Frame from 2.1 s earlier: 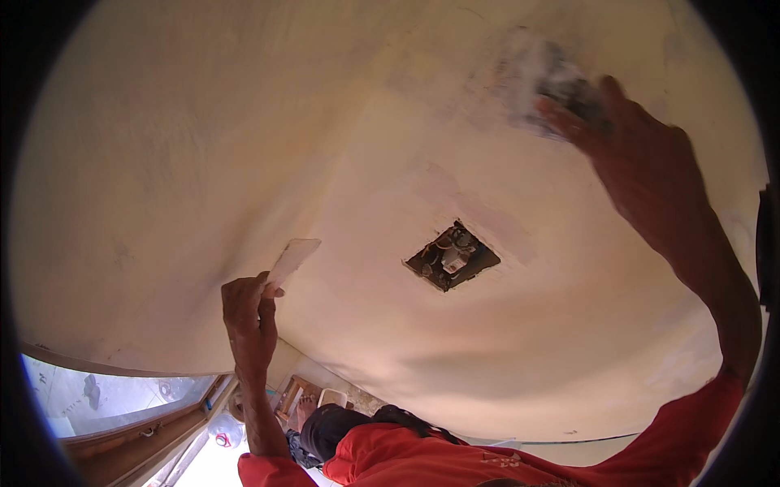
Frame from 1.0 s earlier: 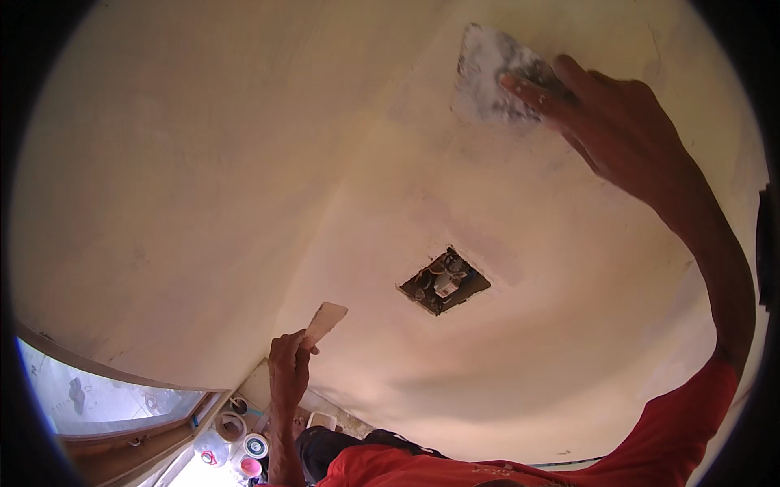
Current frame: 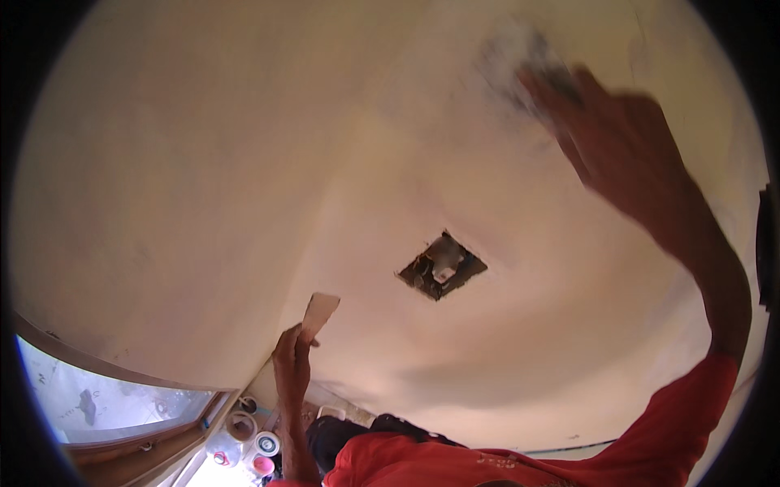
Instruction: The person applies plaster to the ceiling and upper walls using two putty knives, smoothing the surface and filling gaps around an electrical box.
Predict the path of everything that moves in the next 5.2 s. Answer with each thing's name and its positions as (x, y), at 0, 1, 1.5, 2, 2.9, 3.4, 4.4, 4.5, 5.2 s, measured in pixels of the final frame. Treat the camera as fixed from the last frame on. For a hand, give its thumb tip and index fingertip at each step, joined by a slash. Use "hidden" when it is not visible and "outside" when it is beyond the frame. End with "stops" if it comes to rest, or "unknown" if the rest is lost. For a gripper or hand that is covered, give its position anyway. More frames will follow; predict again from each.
wide putty knife: (536, 80) (424, 420) (419, 434) (408, 433) (386, 432) (382, 431) (333, 433) (335, 431) (342, 418)
narrow putty knife: (312, 326) (322, 366) (349, 393) (356, 407) (356, 416) (351, 405) (338, 403) (338, 403) (328, 400)
left hand: (306, 336)/(307, 326) (316, 373)/(319, 376) (340, 398)/(337, 397) (351, 412)/(344, 408) (348, 426)/(346, 422) (349, 415)/(345, 416) (331, 402)/(331, 400) (331, 401)/(331, 400) (328, 408)/(327, 403)
right hand: (573, 120)/(544, 81) (432, 427)/(424, 431) (423, 441)/(414, 449) (411, 436)/(402, 444) (392, 434)/(381, 438) (386, 434)/(377, 434) (337, 437)/(336, 436) (340, 435)/(339, 434) (350, 424)/(351, 425)

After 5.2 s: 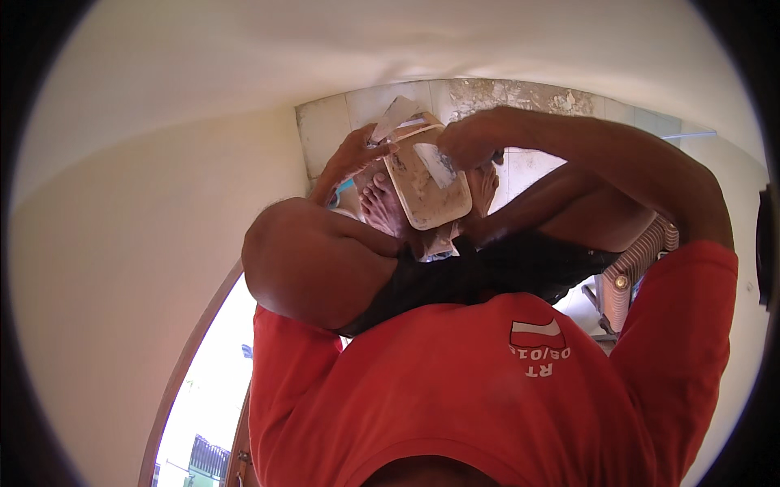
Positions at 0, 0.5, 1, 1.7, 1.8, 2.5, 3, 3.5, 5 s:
wide putty knife: (441, 161) (459, 184) (456, 183) (445, 206) (446, 204) (456, 202) (480, 159) hidden hidden
narrow putty knife: (386, 125) (392, 133) (408, 124) (391, 133) (391, 131) (377, 133) (355, 127) (119, 330) hidden
left hand: (396, 148)/(391, 133) (401, 150)/(393, 134) (415, 146)/(408, 129) (404, 146)/(393, 136) (403, 147)/(392, 139) (383, 148)/(378, 139) (343, 134)/(355, 141) (95, 368)/(182, 373) unknown
right hand: (469, 168)/(474, 164) (476, 209)/(478, 206) (467, 208)/(471, 210) (451, 219)/(459, 221) (451, 215)/(459, 221) (480, 219)/(470, 212) (523, 185)/(498, 156) unknown

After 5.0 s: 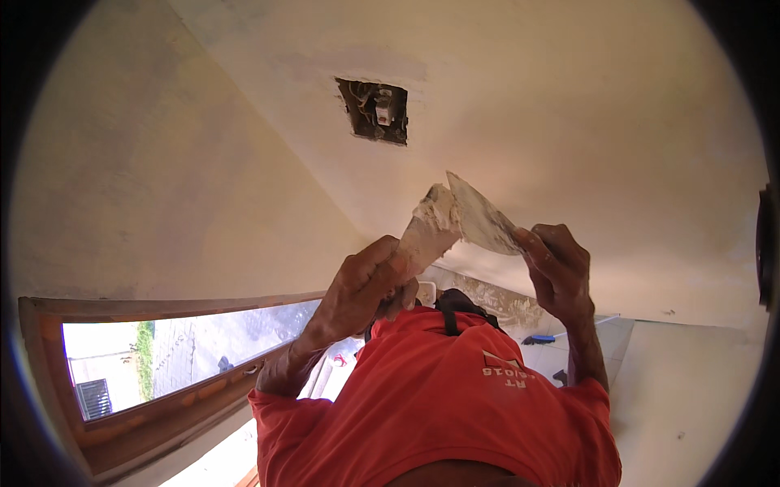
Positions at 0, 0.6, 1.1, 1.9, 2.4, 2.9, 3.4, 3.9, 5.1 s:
wide putty knife: (500, 234) (482, 236) (499, 239) (493, 246) (486, 252) (517, 242) hidden hidden hidden
narrow putty knife: (418, 247) (408, 254) (410, 263) (409, 246) (388, 235) (371, 236) (401, 245) (399, 241) (391, 238)
left hand: (398, 252)/(404, 273) (395, 255)/(399, 277) (397, 264)/(406, 284) (406, 254)/(409, 268) (388, 246)/(394, 260) (370, 246)/(379, 260) (399, 253)/(408, 270) (397, 250)/(408, 260) (393, 244)/(400, 255)
right hand: (525, 255)/(516, 232) (502, 264)/(495, 241) (515, 269)/(501, 252) (518, 286)/(509, 254) (516, 281)/(500, 253) (552, 276)/(516, 253) unknown

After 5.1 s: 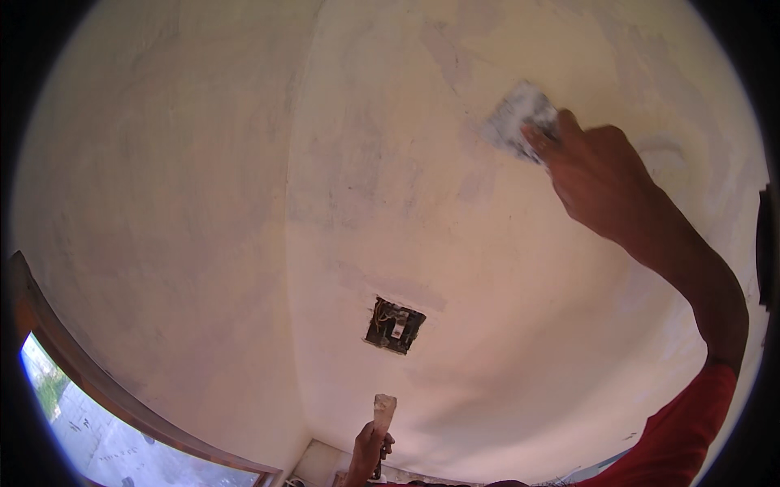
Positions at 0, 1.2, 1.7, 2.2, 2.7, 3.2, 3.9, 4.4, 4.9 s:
wide putty knife: (536, 134) (551, 140) (579, 139) (567, 238) (547, 210) (541, 121) (521, 209) (525, 135) (525, 144)
right hand: (562, 162)/(548, 137) (578, 173)/(545, 142) (587, 186)/(567, 142) (583, 270)/(566, 229) (565, 241)/(550, 204) (566, 152)/(539, 122) (539, 249)/(517, 210) (543, 177)/(527, 135) (567, 197)/(568, 178)

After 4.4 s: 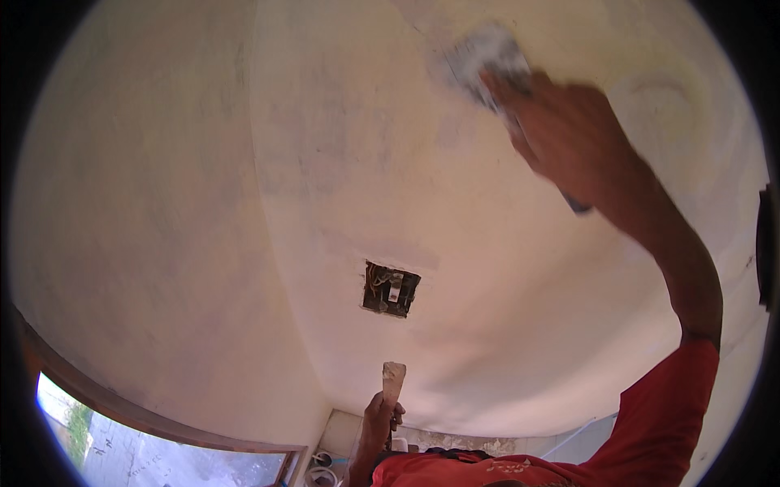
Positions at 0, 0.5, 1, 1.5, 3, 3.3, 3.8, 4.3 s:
wide putty knife: (500, 78) (502, 88) (470, 367) (463, 371) (575, 31) (621, 26) (598, 31) (583, 15)
narrow putty knife: (391, 390) (401, 393) (404, 371) (402, 372) (424, 374) stops
left hand: (391, 397)/(398, 405) (402, 399)/(406, 410) (402, 382)/(415, 388) (396, 385)/(401, 389) (418, 384)/(423, 382) stops
right hand: (525, 122)/(502, 78) (554, 142)/(553, 122) (485, 393)/(470, 364) (484, 393)/(468, 370) (605, 10)/outside (623, 15)/outside (601, 34)/(609, 7) (590, 38)/(595, 3)

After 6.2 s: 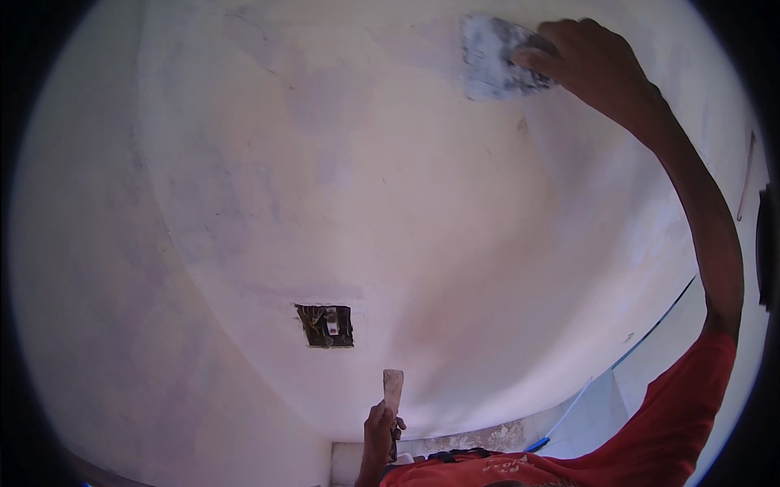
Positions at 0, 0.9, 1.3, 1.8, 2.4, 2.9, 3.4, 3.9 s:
wide putty knife: (522, 58) (519, 52) (507, 43) (585, 149) (582, 202) (452, 420) (432, 398) (411, 397)
narrow putty knife: (392, 397) (389, 399) (394, 398) (397, 400) (387, 410) (409, 398) (406, 382) (356, 381)
left hand: (388, 408)/(394, 403) (386, 410)/(391, 405) (391, 409)/(395, 402) (394, 412)/(397, 405) (383, 421)/(391, 420) (412, 404)/(417, 410) (407, 388)/(415, 395) (358, 398)/(371, 397)
right hand: (527, 55)/(553, 46) (534, 49)/(551, 33) (519, 33)/(538, 63) (592, 136)/(597, 161) (588, 210)/(590, 223) (459, 426)/(456, 432) (444, 418)/(434, 413) (426, 412)/(413, 410)

